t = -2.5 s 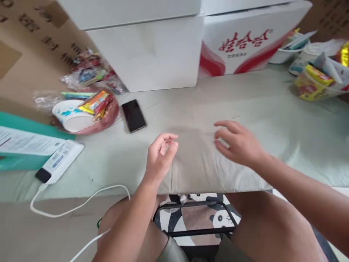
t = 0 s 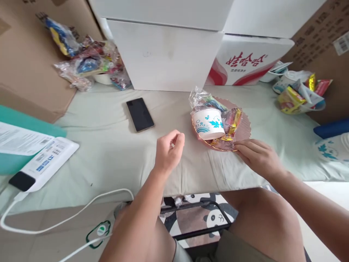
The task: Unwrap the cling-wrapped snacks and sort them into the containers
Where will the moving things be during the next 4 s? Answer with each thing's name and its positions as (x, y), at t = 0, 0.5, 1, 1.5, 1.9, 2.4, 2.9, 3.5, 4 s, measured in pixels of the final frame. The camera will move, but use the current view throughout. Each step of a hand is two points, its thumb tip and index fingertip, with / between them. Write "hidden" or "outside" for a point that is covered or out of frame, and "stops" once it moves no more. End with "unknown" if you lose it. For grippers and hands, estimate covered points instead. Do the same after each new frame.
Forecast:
white paper cup with teal pattern: (208, 124) (208, 126) (220, 125) (166, 121) (157, 130) (157, 130) (157, 130) (157, 130) (172, 121)
white bowl piled with wrapped snacks: (93, 65) (93, 65) (93, 65) (93, 65) (93, 65) (93, 69) (92, 72) (94, 84) (94, 84)
left hand: (182, 134)/(181, 148) (186, 133)/(184, 146) (160, 133)/(159, 147) (148, 131)/(148, 141) (137, 127)/(135, 140) (116, 133)/(112, 146) (115, 131)/(112, 146) (122, 129)/(118, 142) (176, 134)/(172, 130)
right hand: (235, 149)/(233, 149) (211, 128)/(207, 116) (232, 124)/(243, 128) (165, 136)/(163, 136) (139, 117)/(132, 117) (109, 97)/(105, 83) (108, 94)/(107, 85) (103, 118)/(108, 120) (239, 139)/(241, 132)

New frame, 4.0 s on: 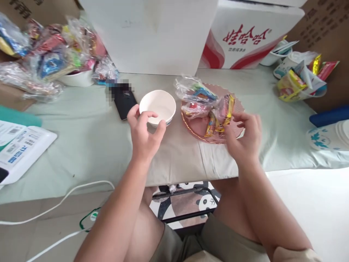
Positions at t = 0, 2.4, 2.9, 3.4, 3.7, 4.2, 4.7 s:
white paper cup with teal pattern: (158, 109) (167, 107) stops
wrapped yellow and pink snack bundle: (221, 116) (192, 97) (97, 142) stops
wrapped blue and red snack bundle: (197, 92) (197, 92) (197, 92) (214, 112) (232, 95) (134, 148) (129, 144)
left hand: (161, 124)/(157, 119) (167, 122)/(167, 106) (69, 124)/(62, 116) unknown

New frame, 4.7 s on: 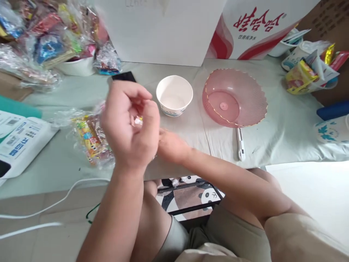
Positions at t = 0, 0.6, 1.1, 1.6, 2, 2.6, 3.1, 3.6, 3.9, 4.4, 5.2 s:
white paper cup with teal pattern: (174, 95) (184, 91) (186, 88) stops
wrapped blue and red snack bundle: (133, 135) (129, 129) (129, 129) (129, 129) (129, 129) (129, 129) (152, 126) (140, 128) stops
red, yellow and green-brown snack bunch: hidden (147, 134) (147, 134) (147, 134) (143, 135) (200, 128) (208, 141) (193, 127) (173, 125) (195, 125) (200, 140)
clear cling wrap sheet: hidden (146, 135) (146, 135) (146, 135) (143, 137) (201, 128) (208, 141) (193, 127) (173, 125) (195, 123) (202, 141)
white utility knife: (240, 144) (241, 140) (263, 135) stops
left hand: (156, 103)/(154, 103) (185, 113)/(186, 107) (207, 116)/(213, 109) (212, 162)/(217, 172) (193, 155)/(201, 164) (183, 132)/(188, 128) (166, 121)/(159, 135) (201, 126)/(191, 122) (179, 123)/(167, 118) (198, 129)/(183, 115) (203, 129)/(205, 127)
right hand: (155, 141)/(141, 135) (238, 140)/(241, 136) (259, 134)/(260, 130) (148, 133)/(153, 118) (132, 143)/(138, 115) (201, 127)/(209, 122) (212, 135)/(216, 122) (210, 134)/(203, 116) (191, 140)/(190, 127) (200, 138)/(202, 129) (213, 134)/(212, 135)

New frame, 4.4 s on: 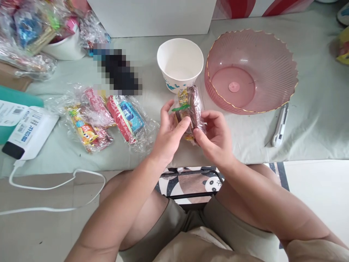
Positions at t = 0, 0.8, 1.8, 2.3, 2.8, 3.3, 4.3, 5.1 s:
red, yellow and green-brown snack bunch: (187, 113) (191, 132) (193, 115) (174, 115) (188, 125) (202, 133) (201, 129) (192, 131)
clear cling wrap sheet: (187, 111) (194, 133) (203, 91) (168, 98) (192, 114) (199, 112) (216, 102) (204, 107)
left hand: (190, 118)/(175, 101) (194, 118)/(201, 115) (195, 109)/(194, 105) (165, 97)/(178, 104) (183, 110)/(195, 104) (188, 113)/(185, 131) (201, 130)/(195, 112) (202, 127)/(191, 112)
right hand: (193, 129)/(197, 118) (208, 125)/(205, 126) (191, 143)/(190, 141) (189, 151)/(186, 155) (202, 137)/(205, 119) (198, 131)/(204, 117) (204, 123)/(204, 119) (210, 134)/(213, 138)

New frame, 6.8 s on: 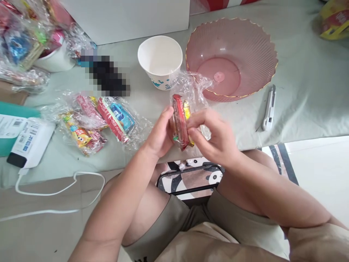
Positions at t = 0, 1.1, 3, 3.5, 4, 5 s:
red, yellow and green-brown snack bunch: (181, 122) (180, 137) (272, 74) (240, 73) (230, 73) (230, 73)
clear cling wrap sheet: (188, 98) (187, 110) (144, 93) (162, 93) (167, 130) (231, 121)
left hand: (175, 102)/(186, 113) (172, 132)/(174, 84) (114, 104)/(122, 115) (120, 109)/(129, 116) (123, 92)/(131, 120) (201, 151)/(196, 144)
right hand: (189, 132)/(186, 137) (185, 123)/(183, 105) (244, 109)/(261, 88) unknown

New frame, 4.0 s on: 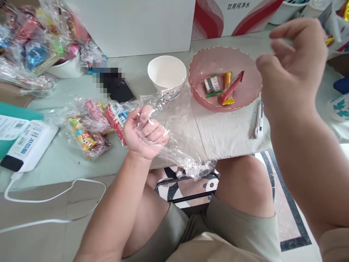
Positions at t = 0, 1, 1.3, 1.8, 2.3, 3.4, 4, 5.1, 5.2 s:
clear cling wrap sheet: (172, 135) (228, 127) (235, 128) (201, 157) (206, 148) (196, 141) (204, 144) (199, 139) (199, 136)
left hand: (136, 100)/(141, 124) (203, 154)/(197, 148) (178, 142)/(172, 151) (175, 135)/(184, 136) (160, 124)/(167, 128) (152, 112)/(159, 130) (169, 139)/(166, 125) (166, 131)/(160, 126) (166, 128)/(160, 122)

